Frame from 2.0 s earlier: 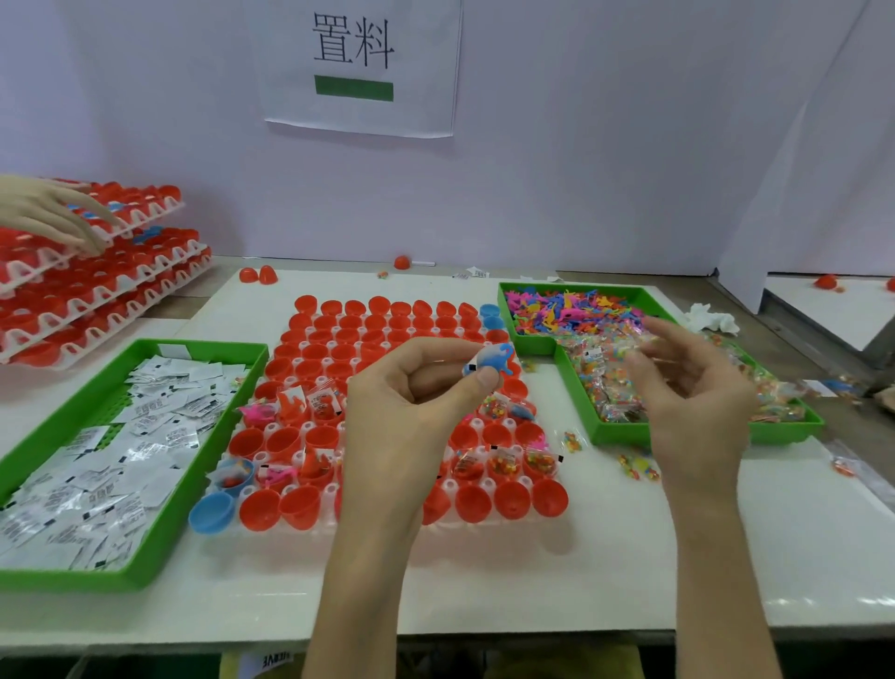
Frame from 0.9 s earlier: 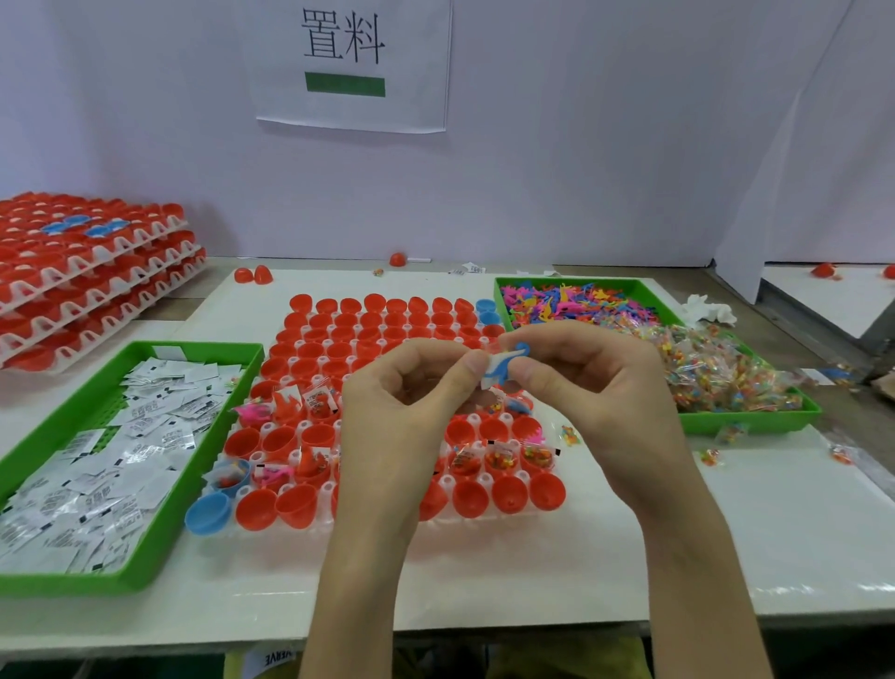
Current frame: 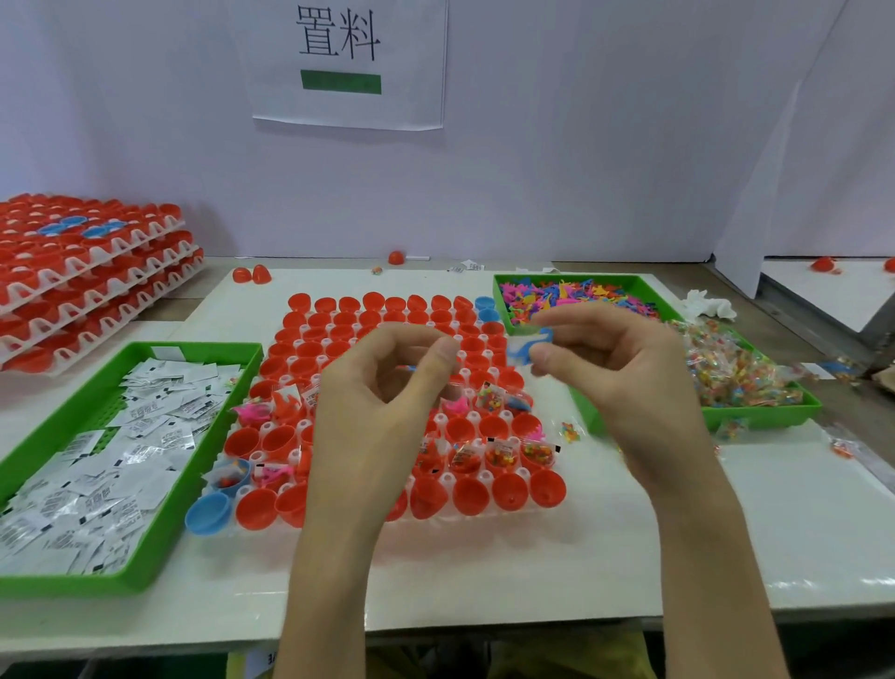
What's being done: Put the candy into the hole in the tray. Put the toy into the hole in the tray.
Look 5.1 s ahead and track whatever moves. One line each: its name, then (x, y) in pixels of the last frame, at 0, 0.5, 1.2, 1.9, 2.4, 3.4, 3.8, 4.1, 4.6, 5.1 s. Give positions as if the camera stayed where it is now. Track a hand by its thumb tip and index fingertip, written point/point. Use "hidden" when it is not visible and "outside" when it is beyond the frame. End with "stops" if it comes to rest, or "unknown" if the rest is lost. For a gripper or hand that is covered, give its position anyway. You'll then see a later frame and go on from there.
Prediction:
light blue toy with paper slip: (530, 346) (509, 359) stops
dark blue toy dinosaur: hidden hidden hidden hidden hidden (586, 297) (581, 275) (553, 245) (514, 312) (501, 314)
white paper slip: hidden hidden hidden hidden hidden hidden (143, 407) (147, 353) (461, 334) (498, 335)
left hand: (447, 341)/(453, 344) (366, 327)/(384, 333) (350, 331)/(369, 339) (347, 332)/(362, 341) (255, 363)/(276, 366) (210, 425)/(222, 421) (163, 394)/(177, 386) (112, 340)/(133, 348) (450, 310)/(446, 324) (490, 321)/(491, 299)
right hand: (527, 355)/(534, 320) (510, 353)/(500, 342) (493, 358)/(491, 342) (496, 358)/(486, 332) (553, 295)/(551, 289) (597, 290)/(590, 286) (592, 268)/(584, 259) (572, 234)/(562, 213) (547, 308)/(547, 268) (519, 316)/(537, 301)

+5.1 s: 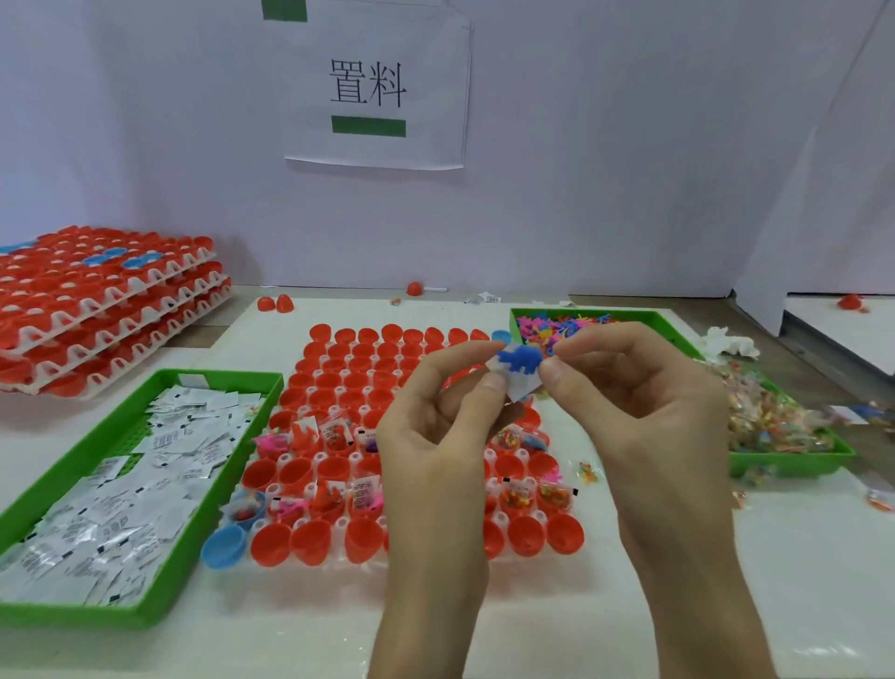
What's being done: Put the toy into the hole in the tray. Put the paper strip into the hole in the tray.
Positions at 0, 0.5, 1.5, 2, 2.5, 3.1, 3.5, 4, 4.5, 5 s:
dark blue toy dinosaur: (520, 360) (494, 381) (479, 394) (493, 400) (510, 424) (495, 448) (506, 405) (498, 394) stops
white paper slip: (517, 381) (507, 374) (485, 386) (496, 396) (508, 416) (495, 443) (495, 406) (499, 399) (502, 394) (504, 391)
clear candy packet: hidden hidden (622, 432) (634, 399) (509, 406) (500, 423) hidden hidden hidden hidden
left hand: (509, 366)/(510, 346) (520, 370)/(515, 355) (503, 398)/(487, 382) (533, 420)/(494, 405) (548, 446)/(498, 432) (522, 462)/(496, 453) (512, 406)/(478, 423) (246, 366)/(243, 349) (168, 397)/(153, 393) (227, 452)/(229, 423)
right hand: (538, 362)/(557, 349) (516, 387)/(528, 377) (615, 427)/(625, 428) (639, 390)/(652, 389) (535, 411)/(532, 406) (514, 440)/(507, 432) (487, 413)/(487, 391) (482, 386)/(480, 381) (482, 395)/(472, 379) (579, 326)/(582, 320)

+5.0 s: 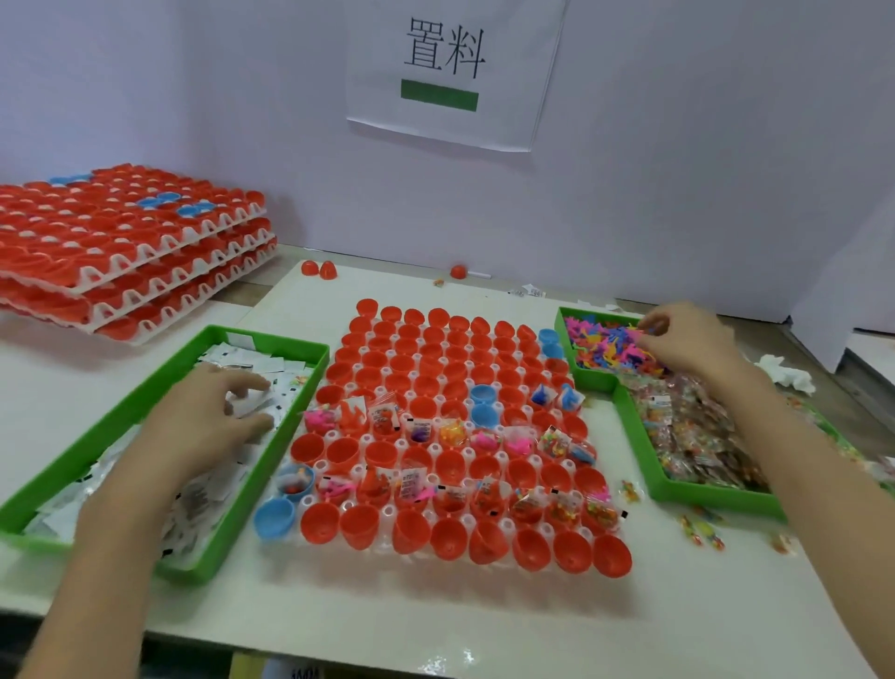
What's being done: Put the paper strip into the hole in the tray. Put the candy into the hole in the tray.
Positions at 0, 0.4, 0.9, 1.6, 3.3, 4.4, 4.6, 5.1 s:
yellow toy dinosaur: hidden (649, 341) (634, 306) (616, 388) (578, 410) (553, 412) (555, 417) (562, 420)
white paper slip: hidden hidden (265, 325) (589, 423) (575, 420) (546, 409) (548, 413) (555, 417)
clear candy packet: hidden hidden hidden hidden hidden (696, 452) (701, 450) (723, 434)
left hand: (272, 419)/(275, 390) (272, 415)/(275, 417) (256, 300)/(249, 294) (591, 363)/(583, 354) (479, 378)/(470, 340) (547, 419)/(542, 387) (547, 422)/(548, 393) (555, 423)/(554, 397)
right hand: (633, 336)/(636, 330) (644, 349)/(652, 348) (645, 304)/(644, 305) (652, 408)/(630, 370) (587, 427)/(588, 403) (706, 456)/(705, 446) (714, 449)/(714, 439) (734, 419)/(741, 408)

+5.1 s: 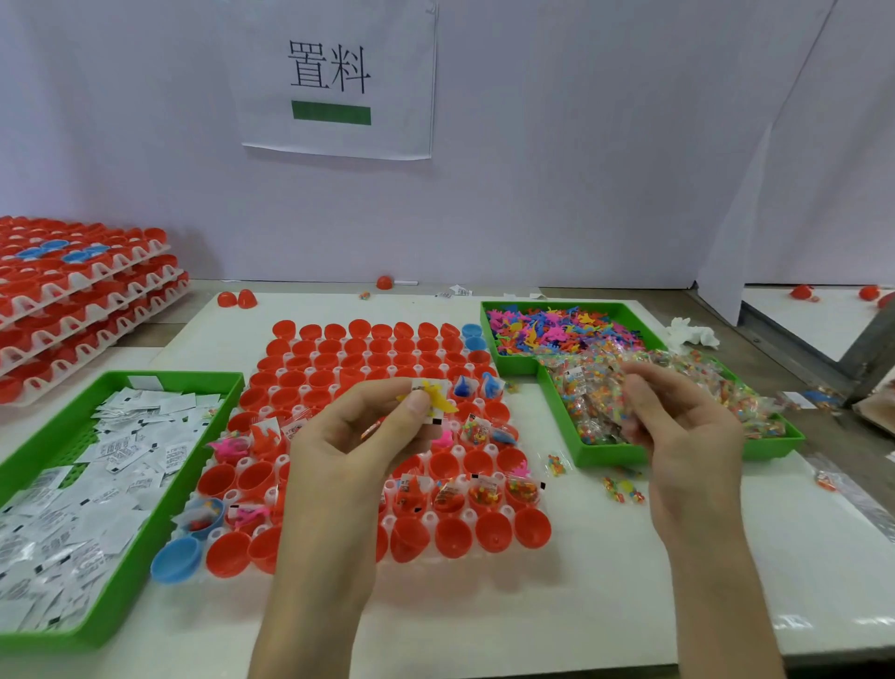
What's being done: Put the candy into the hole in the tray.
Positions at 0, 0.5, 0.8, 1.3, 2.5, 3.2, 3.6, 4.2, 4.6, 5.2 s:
yellow toy dinosaur: (436, 399) (472, 380) (494, 387) (451, 389) (426, 407) (428, 386) (431, 389) (430, 388) (431, 374) (434, 381)
white paper slip: (429, 398) (468, 379) (496, 380) (455, 384) hidden hidden hidden hidden hidden hidden
clear candy packet: (615, 392) (487, 411) (501, 385) (462, 396) hidden hidden hidden hidden hidden hidden
left hand: (423, 402)/(432, 380) (484, 400)/(486, 379) (520, 403)/(508, 373) (463, 407)/(464, 383) (413, 423)/(418, 404) (281, 391)/(288, 374) (268, 394)/(277, 376) (261, 390)/(269, 377) (256, 393)/(263, 377) (245, 398)/(251, 383)
right hand: (624, 377)/(625, 364) (492, 359)/(472, 337) (522, 360)/(501, 338) (474, 388)/(469, 376) (423, 407)/(420, 390) (418, 377)/(420, 373) (422, 378)/(424, 376) (423, 371)/(416, 374) (424, 360)/(414, 359) (432, 378)/(406, 373)

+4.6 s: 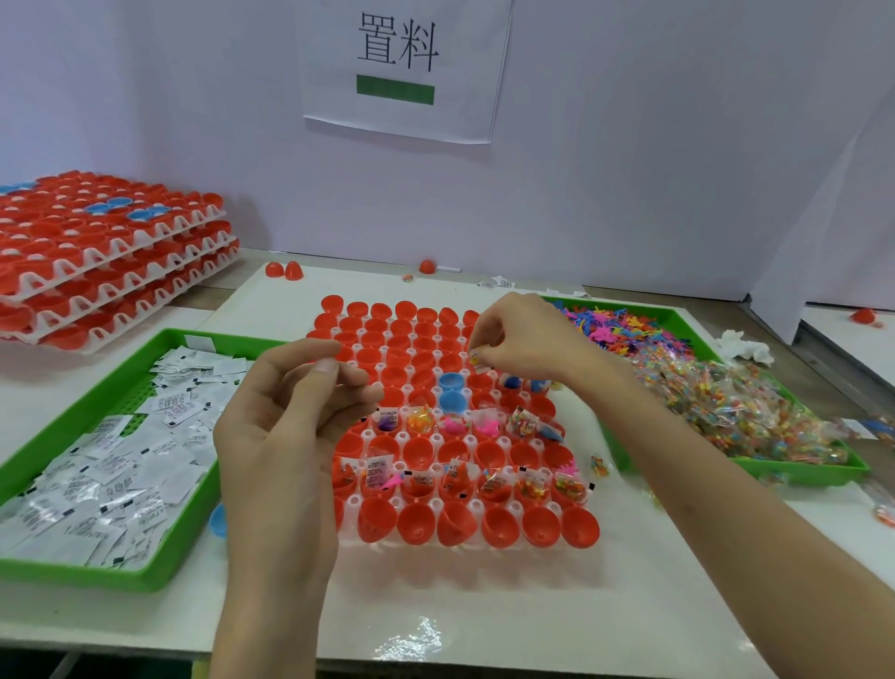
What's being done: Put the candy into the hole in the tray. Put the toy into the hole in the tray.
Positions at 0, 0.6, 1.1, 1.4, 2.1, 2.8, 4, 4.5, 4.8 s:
pink toy dinosaur: hidden hidden hidden hidden (603, 311) (564, 306) (504, 371) (522, 380) (526, 384)
white paper slip: hidden hidden hidden hidden hidden (266, 328) (522, 377) (535, 384) (535, 383)
left hand: (326, 363)/(338, 348) (315, 367)/(327, 352) (305, 369)/(315, 353) (267, 347)/(288, 335) (231, 386)/(229, 369) (262, 307)/(254, 293) (516, 374)/(513, 353) (520, 381)/(521, 356) (530, 387)/(524, 361)
right hand: (474, 348)/(463, 345) (479, 366)/(453, 359) (467, 382)/(452, 361) (525, 307)/(518, 306) (603, 301)/(613, 309) (578, 301)/(576, 287) (540, 372)/(554, 340) (673, 425)/(674, 421) (704, 413)/(694, 401)

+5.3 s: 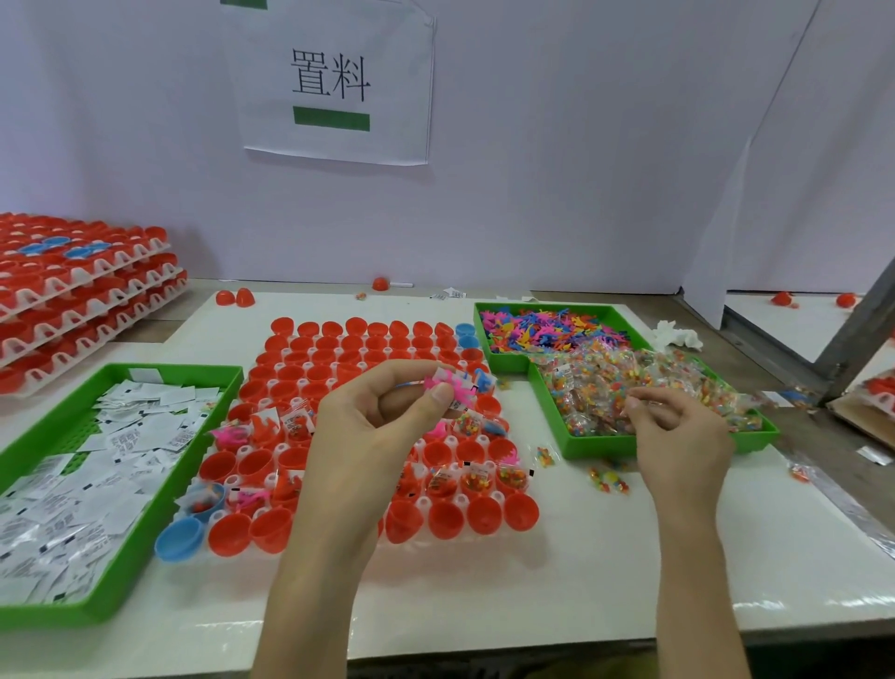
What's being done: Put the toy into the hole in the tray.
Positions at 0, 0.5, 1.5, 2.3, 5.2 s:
pink toy dinosaur: (449, 386) (450, 391) (466, 393) (465, 409) (399, 385)
white paper slip: (457, 384) (458, 388) (477, 392) (471, 399) (404, 382)
clear candy packet: hidden (612, 412) (481, 416) (475, 390) hidden
left hand: (453, 391)/(450, 365) (450, 394)/(448, 371) (474, 396)/(457, 382) (470, 414)/(460, 371) (147, 373)/(158, 355)
right hand: (632, 400)/(629, 392) (619, 403)/(614, 398) (497, 393)/(479, 380) (491, 398)/(482, 398) (431, 320)/(415, 325)

